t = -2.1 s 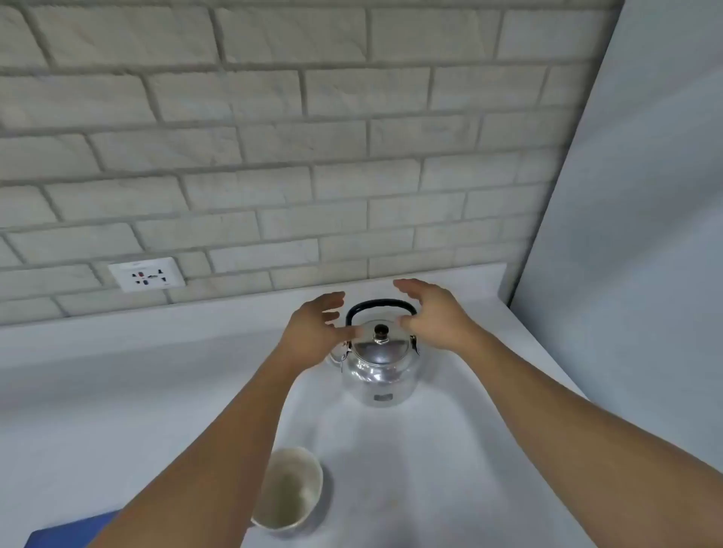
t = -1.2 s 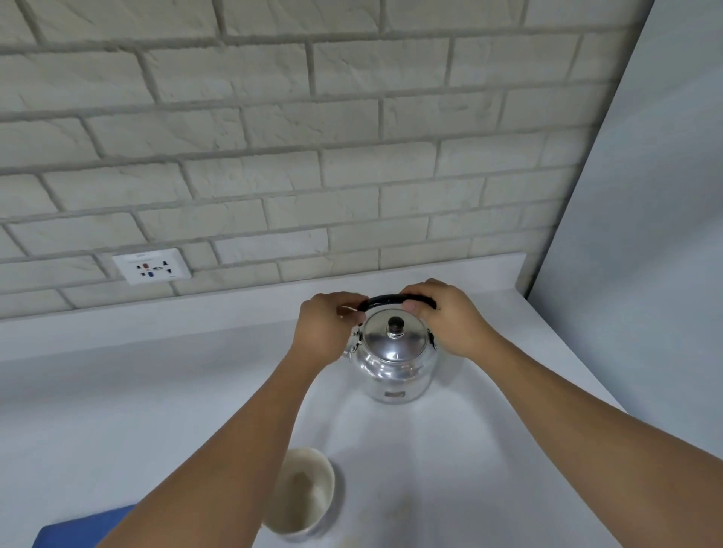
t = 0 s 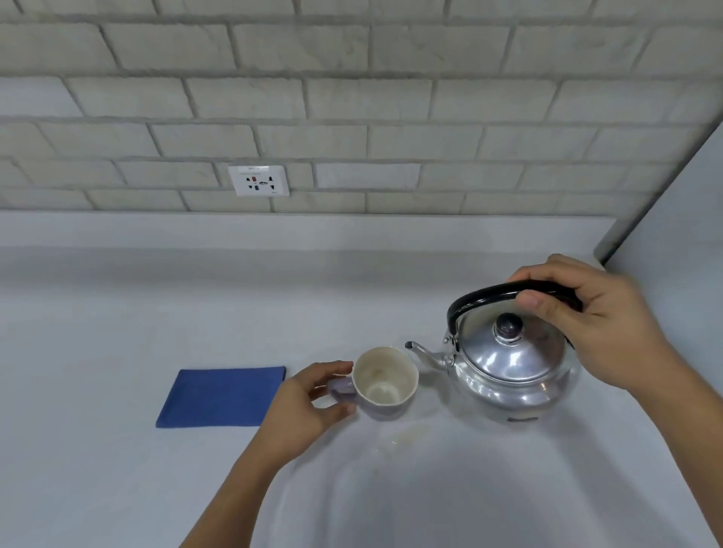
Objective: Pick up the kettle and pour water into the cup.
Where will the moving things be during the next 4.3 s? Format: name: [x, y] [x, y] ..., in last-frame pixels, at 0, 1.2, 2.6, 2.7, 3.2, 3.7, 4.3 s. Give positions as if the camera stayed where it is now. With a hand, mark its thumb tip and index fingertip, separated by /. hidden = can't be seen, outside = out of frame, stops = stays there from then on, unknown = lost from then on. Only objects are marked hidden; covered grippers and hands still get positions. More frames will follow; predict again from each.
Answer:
silver kettle with black handle: [512, 362] [512, 362] [513, 360] [513, 360] [516, 361] [516, 385] [510, 351]
left hand: [353, 408]/[354, 368] [349, 390]/[354, 372] [349, 390]/[353, 373] [349, 390]/[353, 373] [349, 389]/[353, 372] [350, 389]/[354, 374] [340, 353]/[366, 312]
right hand: [523, 296]/[508, 286] [481, 318]/[469, 313] [460, 321]/[455, 325] [459, 321]/[453, 324] [473, 319]/[464, 320] [515, 330]/[500, 319] [522, 294]/[520, 285]

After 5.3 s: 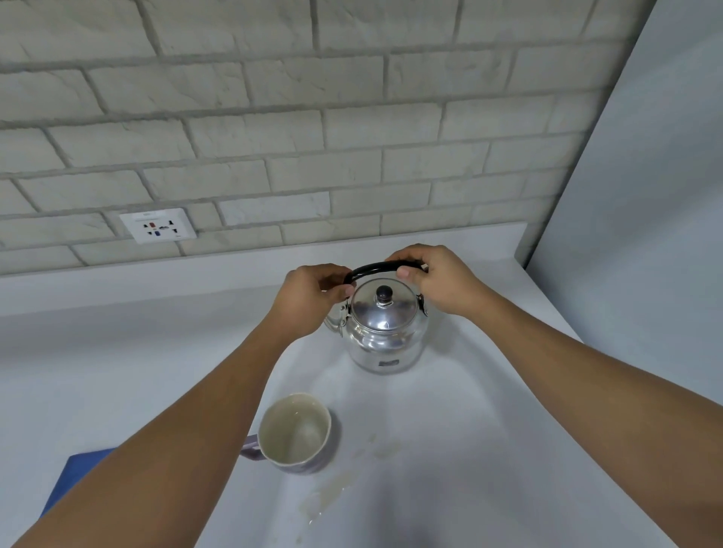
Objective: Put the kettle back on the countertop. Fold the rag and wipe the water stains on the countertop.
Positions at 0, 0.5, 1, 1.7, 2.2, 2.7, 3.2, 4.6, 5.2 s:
blue rag: [79, 475] [79, 475] [79, 475] [79, 475] [114, 490] [107, 493] outside outside [393, 459]
left hand: [349, 291]/[356, 279] [354, 297]/[359, 289] [348, 299]/[348, 279] [148, 420]/[157, 400] [70, 477]/[74, 443] [78, 484]/[79, 483] [54, 535]/[52, 532] outside/[228, 523] outside/[219, 514]
right hand: [399, 270]/[386, 264] [401, 278]/[389, 272] [397, 274]/[391, 262] [199, 392]/[194, 374] [184, 460]/[194, 447] [171, 471]/[170, 485] [160, 531]/[170, 513] outside/[415, 533] [384, 456]/[395, 415]

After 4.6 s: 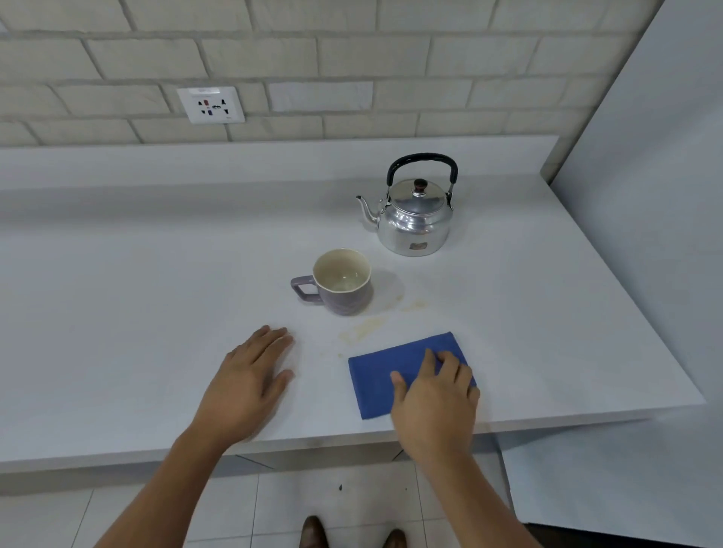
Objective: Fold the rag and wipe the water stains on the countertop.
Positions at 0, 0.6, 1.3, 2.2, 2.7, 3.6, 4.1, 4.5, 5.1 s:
blue rag: [404, 371] [419, 304] [389, 335] [355, 392] [302, 383] [391, 385] [390, 356] [397, 352] [400, 356]
left hand: [287, 369]/[286, 338] [285, 369]/[279, 332] [285, 371]/[278, 332] [282, 374]/[278, 334] [277, 377]/[275, 334] [276, 378]/[276, 334] [278, 376]/[277, 334] [366, 355]/[355, 343] [373, 375]/[367, 374]
right hand: [399, 374]/[433, 355] [409, 309]/[420, 282] [381, 344]/[387, 312] [361, 402]/[343, 372] [303, 394]/[289, 361] [393, 395]/[378, 359] [380, 318]/[416, 310] [422, 318]/[432, 297] [426, 335]/[425, 329]

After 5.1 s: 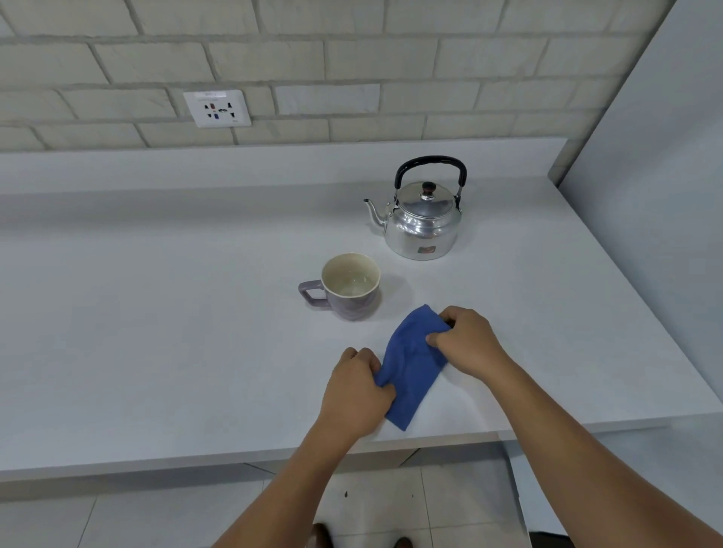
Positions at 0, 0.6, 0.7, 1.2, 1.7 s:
blue rag: [411, 363] [268, 350] [240, 342] [192, 329] [193, 330]
left hand: [383, 381]/[377, 381] [228, 333]/[207, 321] [200, 325]/[176, 318] [139, 323]/[151, 307] [142, 333]/[147, 315]
right hand: [436, 341]/[435, 335] [304, 347]/[315, 341] [276, 339]/[292, 333] [231, 330]/[243, 325] [233, 322]/[241, 303]

